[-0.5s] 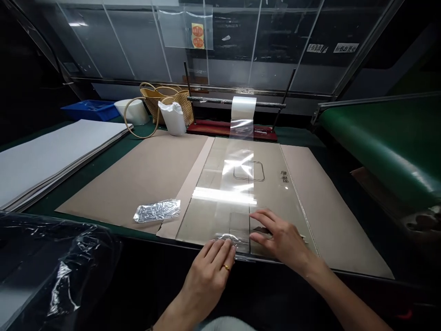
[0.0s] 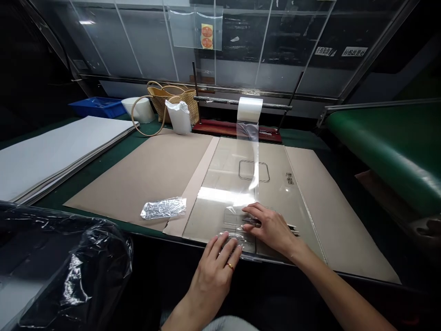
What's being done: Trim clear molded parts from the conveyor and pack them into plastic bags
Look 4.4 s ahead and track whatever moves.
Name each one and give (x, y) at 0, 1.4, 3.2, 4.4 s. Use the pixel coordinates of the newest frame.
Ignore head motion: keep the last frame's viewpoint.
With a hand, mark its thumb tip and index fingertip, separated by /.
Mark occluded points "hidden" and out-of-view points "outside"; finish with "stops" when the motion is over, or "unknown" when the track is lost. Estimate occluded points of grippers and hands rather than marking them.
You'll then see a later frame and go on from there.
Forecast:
trimming knife with pale handle: (270, 225) (279, 231) (275, 234) (276, 221)
left hand: (228, 259)/(244, 249) (229, 264)/(246, 253) (199, 228)/(205, 221) (217, 206)/(219, 212)
right hand: (246, 225)/(242, 212) (252, 227)/(251, 218) (263, 231)/(257, 233) (264, 217)/(259, 220)

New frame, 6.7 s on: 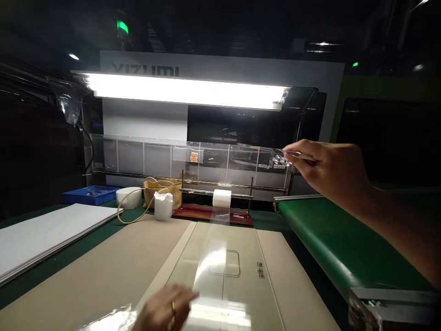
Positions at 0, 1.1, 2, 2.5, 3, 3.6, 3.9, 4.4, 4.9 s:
trimming knife with pale handle: (305, 157) (252, 175) (263, 266) outside outside outside outside outside outside
clear molded plate: (276, 158) (202, 150) (174, 234) outside outside outside stops
clear molded plate with sprue: hidden (272, 148) (88, 202) outside outside outside outside outside outside
left hand: (189, 307)/(201, 297) (208, 159)/(218, 129) (183, 235)/(175, 214) outside outside outside outside outside outside
right hand: (285, 152)/(284, 153) (238, 161)/(234, 156) (256, 265)/(251, 269) outside outside outside outside outside outside

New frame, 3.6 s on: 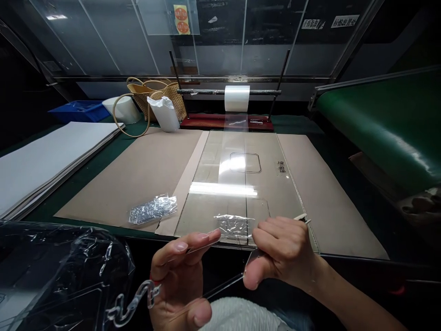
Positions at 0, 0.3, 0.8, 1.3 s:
clear molded plate with sprue: (77, 308) (86, 297) (92, 288) (101, 281)
left hand: (204, 316)/(184, 248) (202, 318)/(186, 247) (200, 320)/(189, 244) (199, 315)/(193, 239)
right hand: (243, 291)/(271, 258) (235, 291)/(274, 258) (243, 304)/(271, 262) (245, 303)/(274, 262)

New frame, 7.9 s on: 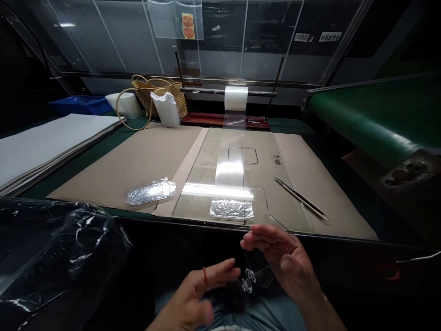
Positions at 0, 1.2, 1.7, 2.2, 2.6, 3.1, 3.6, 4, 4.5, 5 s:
trimming knife with pale handle: (301, 199) (301, 199) (301, 199) (293, 192) (250, 249) (254, 256) (252, 255) (250, 259) (247, 262) (252, 265)
clear molded plate: (222, 290) hidden hidden (220, 262) (223, 273) (225, 278) (225, 280) (224, 279) (220, 265) (222, 262)
clear molded plate with sprue: (274, 244) (296, 220) (311, 176) stops
right hand: (284, 262)/(257, 230) (314, 238)/(279, 210) (305, 163)/(301, 174) (275, 187)/(279, 191) (232, 311)/(237, 269) (233, 317)/(245, 277) (231, 314)/(244, 277) (228, 311)/(245, 280) (225, 275)/(227, 275) (237, 283)/(232, 246)

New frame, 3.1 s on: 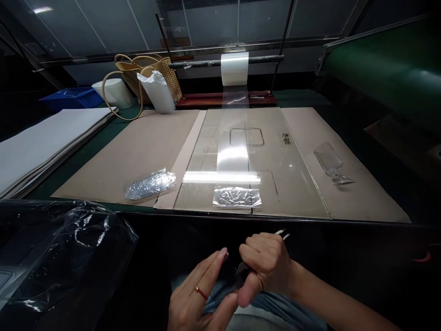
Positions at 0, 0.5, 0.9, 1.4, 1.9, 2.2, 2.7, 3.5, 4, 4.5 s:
trimming knife with pale handle: (262, 252) (260, 251) (258, 254) (254, 262) (260, 264) (301, 233) (264, 187) (262, 182) (233, 191) (308, 199)
clear molded plate: (231, 274) (231, 275) (230, 275) (224, 260) (226, 258) (269, 218) (236, 190) (231, 189) (228, 189) hidden
left hand: (231, 292)/(224, 257) (230, 293)/(225, 257) (231, 295)/(224, 258) (224, 272)/(221, 246) (230, 276)/(217, 237) (233, 216)/(238, 201) (229, 223)/(235, 215) (223, 223)/(232, 215) (221, 223)/(233, 215) (190, 217)/(198, 209)
right hand: (241, 321)/(254, 269) (238, 319)/(252, 269) (235, 313)/(253, 273) (230, 272)/(232, 271) (244, 278)/(238, 239) (275, 235)/(271, 210) (246, 196)/(242, 181) (243, 192)/(245, 179) (228, 199)/(222, 201) (311, 207)/(301, 194)

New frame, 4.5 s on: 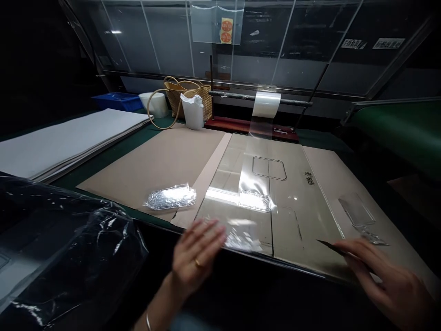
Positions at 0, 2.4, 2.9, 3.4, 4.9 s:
trimming knife with pale handle: (348, 255) hidden hidden (330, 295) outside
clear molded plate with sprue: (356, 210) hidden hidden (287, 311) outside

